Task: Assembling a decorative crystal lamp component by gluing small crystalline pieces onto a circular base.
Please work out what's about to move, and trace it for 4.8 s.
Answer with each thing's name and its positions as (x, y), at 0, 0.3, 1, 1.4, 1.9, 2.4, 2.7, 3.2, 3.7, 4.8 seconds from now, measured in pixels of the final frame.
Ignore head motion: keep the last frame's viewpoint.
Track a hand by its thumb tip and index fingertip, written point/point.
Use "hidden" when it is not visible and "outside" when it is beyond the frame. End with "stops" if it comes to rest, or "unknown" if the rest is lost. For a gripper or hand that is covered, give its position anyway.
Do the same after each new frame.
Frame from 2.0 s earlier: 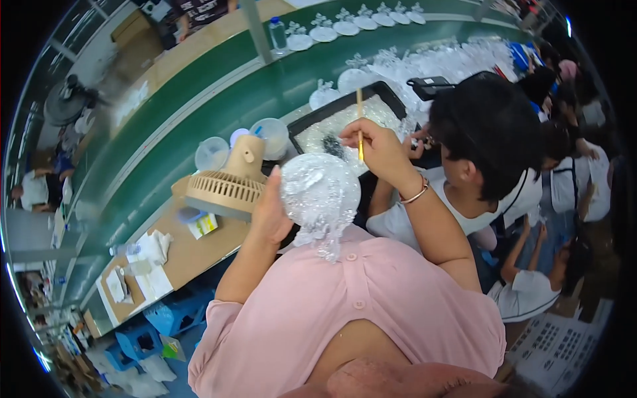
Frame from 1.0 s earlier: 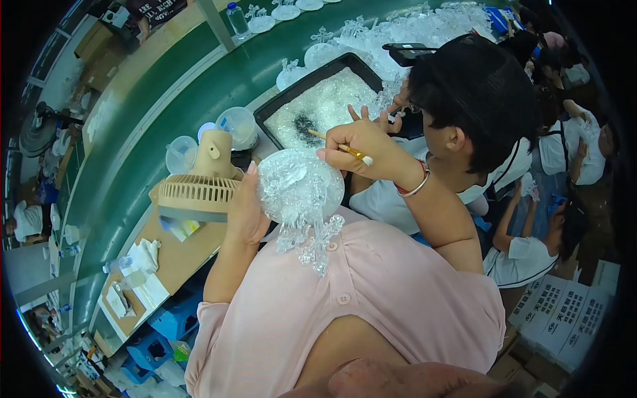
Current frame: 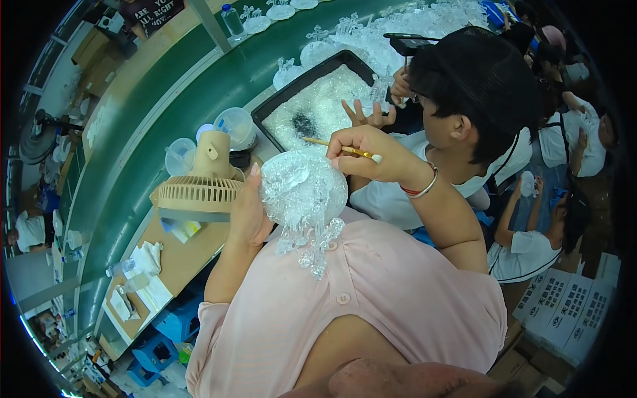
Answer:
crystal cross ornament on round white base: (304, 191) (302, 190) (306, 189) (312, 192) (320, 196) (328, 196) (338, 198) (335, 197) stops
thin wooden brush with gold ferrule: (342, 148) (347, 146) (353, 141) (353, 143) (354, 147) (360, 149) (363, 146) (357, 145) stops
left hand: (254, 164)/(286, 161) (251, 164)/(284, 159) (255, 162)/(288, 160) (264, 162)/(294, 164) (276, 164)/(305, 172) (293, 158)/(314, 175) (309, 162)/(327, 183) (306, 160)/(325, 179) (303, 160)/(321, 181) (291, 160)/(317, 178)
right hand: (336, 165)/(333, 165) (342, 161)/(334, 164) (338, 164)/(341, 157) (341, 162)/(348, 158) (349, 167)/(350, 163) (347, 159)/(363, 159) (352, 163)/(364, 160) (355, 159)/(354, 156) (355, 164)/(350, 162) (363, 172)/(349, 167)

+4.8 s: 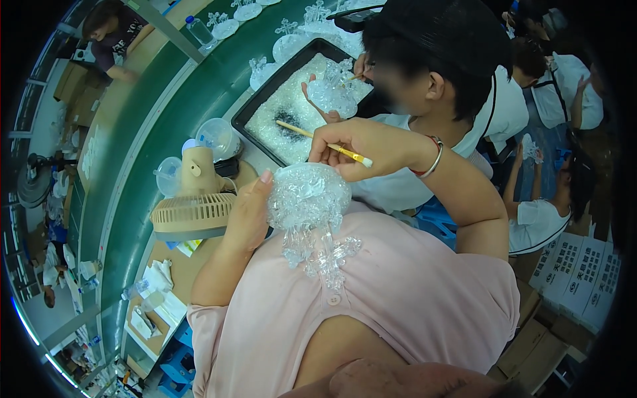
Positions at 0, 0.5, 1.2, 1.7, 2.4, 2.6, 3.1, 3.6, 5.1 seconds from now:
crystal cross ornament on round white base: (309, 199) (310, 199) (318, 188) (304, 172) (301, 191) (303, 192) (315, 185) (309, 165) (266, 92)
thin wooden brush with gold ferrule: (324, 142) (328, 143) (350, 139) (346, 134) (341, 144) (344, 145) (353, 146) (356, 132) (283, 77)
left hand: (264, 169)/(295, 181) (267, 169)/(296, 180) (262, 165)/(295, 158) (246, 168)/(269, 146) (255, 206)/(261, 180) (257, 197)/(267, 184) (251, 171)/(265, 165) (249, 160)/(253, 140) (240, 92)/(231, 77)
right hand: (338, 169)/(323, 166) (331, 170)/(328, 165) (346, 151)/(345, 157) (341, 129)/(338, 136) (342, 145)/(338, 151) (345, 147)/(342, 153) (352, 148)/(348, 153) (352, 130)/(346, 134) (275, 60)/(274, 66)

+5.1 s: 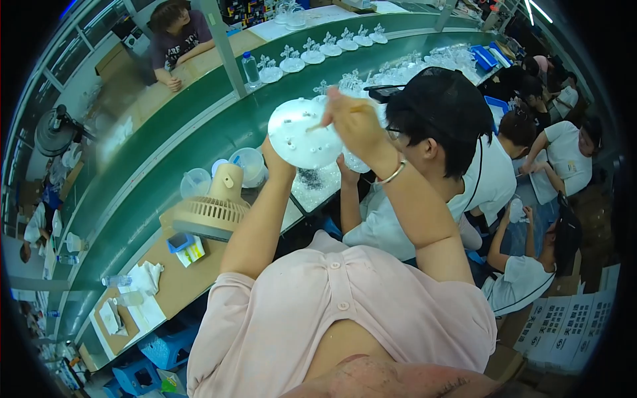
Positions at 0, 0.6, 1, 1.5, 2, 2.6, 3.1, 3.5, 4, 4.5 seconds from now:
crystal cross ornament on round white base: (306, 133) (294, 156) (288, 159) (297, 162) (295, 164) (276, 164) (275, 170) (275, 175) (272, 179) (269, 181)
thin wooden brush with gold ferrule: (338, 117) (332, 144) (326, 158) (336, 161) (339, 162) (363, 182) (326, 214) (357, 209) (341, 162) (331, 161)
left hand: (286, 127)/(281, 113) (285, 169)/(284, 164) (253, 166)/(268, 170) (246, 169)/(244, 167) (248, 176)/(271, 169) (243, 176)/(259, 161) (236, 184)/(254, 167) (233, 189)/(253, 171) (233, 198)/(250, 176) (233, 203)/(244, 181)
right hand: (337, 105)/(335, 109) (319, 151)/(318, 139) (321, 150)/(310, 157) (335, 147)/(324, 143) (335, 147)/(342, 131) (360, 173)/(338, 165) (326, 217)/(317, 205) (358, 220)/(342, 204) (315, 191)/(315, 157) (307, 194)/(307, 157)

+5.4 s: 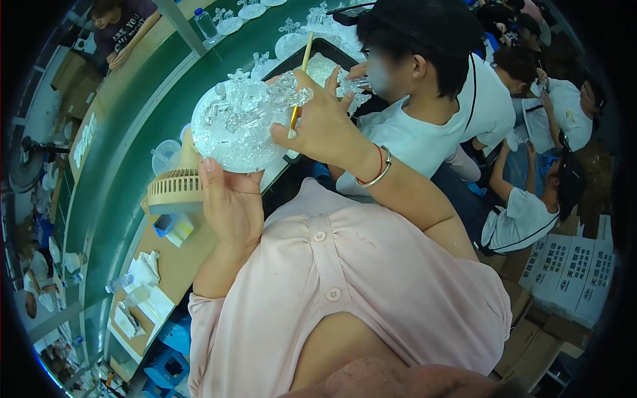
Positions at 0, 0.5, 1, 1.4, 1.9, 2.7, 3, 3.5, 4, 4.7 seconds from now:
crystal cross ornament on round white base: (242, 124) (243, 129) (244, 136) (237, 131) (229, 150) (259, 161) (267, 160) (273, 158) (283, 152) (259, 127)
thin wooden brush with gold ferrule: (301, 87) (302, 92) (306, 91) (302, 87) (330, 101) (346, 164) (350, 149) (357, 146) (346, 118) (373, 125)
left hand: (206, 158)/(216, 128) (204, 163)/(216, 132) (203, 166)/(214, 136) (204, 171)/(209, 139) (216, 218)/(184, 177) (205, 192)/(214, 164) (214, 197)/(225, 167) (216, 187)/(226, 159) (228, 173)/(244, 150) (215, 150)/(235, 127)
right hand: (272, 128)/(273, 84) (275, 137)/(280, 93) (286, 136)/(290, 99) (276, 134)/(281, 97) (273, 151)/(276, 116) (336, 153)/(327, 161) (326, 134)/(331, 150) (333, 126)/(339, 151) (316, 114)/(331, 140) (362, 119)/(366, 126)

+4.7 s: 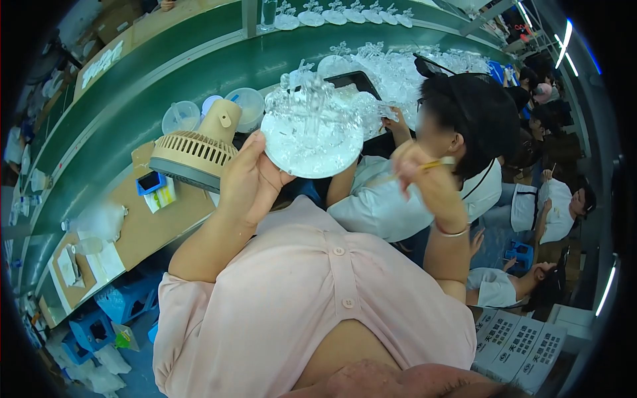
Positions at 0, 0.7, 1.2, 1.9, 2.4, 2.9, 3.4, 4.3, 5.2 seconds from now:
crystal cross ornament on round white base: (313, 131) (306, 115) (311, 120) (315, 116) (318, 114) (314, 115) (313, 117) (307, 107) (309, 102)
thin wooden brush with gold ferrule: (413, 172) (432, 190) (390, 164) (395, 155) (393, 157) (389, 159) (366, 176) (353, 175) (379, 157)
left hand: (261, 132)/(287, 120) (253, 120)/(278, 106) (258, 121)/(283, 106) (263, 117)/(288, 102) (264, 113)/(287, 99) (262, 116)/(285, 103) (264, 121)/(286, 106) (269, 120)/(286, 106) (263, 113)/(281, 99)
right hand: (409, 165)/(405, 170) (437, 219)/(418, 181) (391, 157)/(366, 148) (386, 138)/(368, 141) (379, 139)/(370, 142) (378, 142)/(370, 143) (357, 158)/(355, 156) (346, 162)/(344, 162) (361, 147)/(361, 149)

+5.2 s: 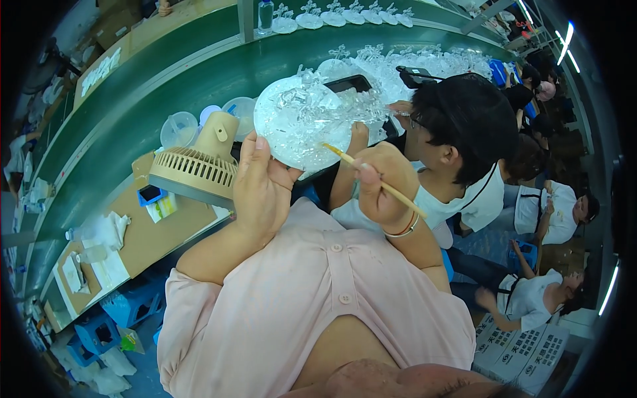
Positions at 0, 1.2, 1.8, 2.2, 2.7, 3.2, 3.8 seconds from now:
crystal cross ornament on round white base: (304, 122) (315, 136) (309, 138) (307, 137) (307, 138) (311, 133) hidden
thin wooden brush with gold ferrule: (373, 178) (391, 195) (384, 199) (382, 199) (381, 200) (343, 210) (352, 204)
left hand: (258, 135)/(276, 119) (256, 148)/(277, 125) (254, 153)/(271, 127) (251, 149)/(268, 125) (253, 149)/(270, 126) (268, 158)/(279, 134) unknown
right hand: (355, 169)/(356, 171) (370, 183)/(375, 176) (380, 192)/(382, 188) (376, 191)/(371, 191) (371, 185)/(372, 189) (333, 196)/(338, 201) (339, 193)/(343, 198)

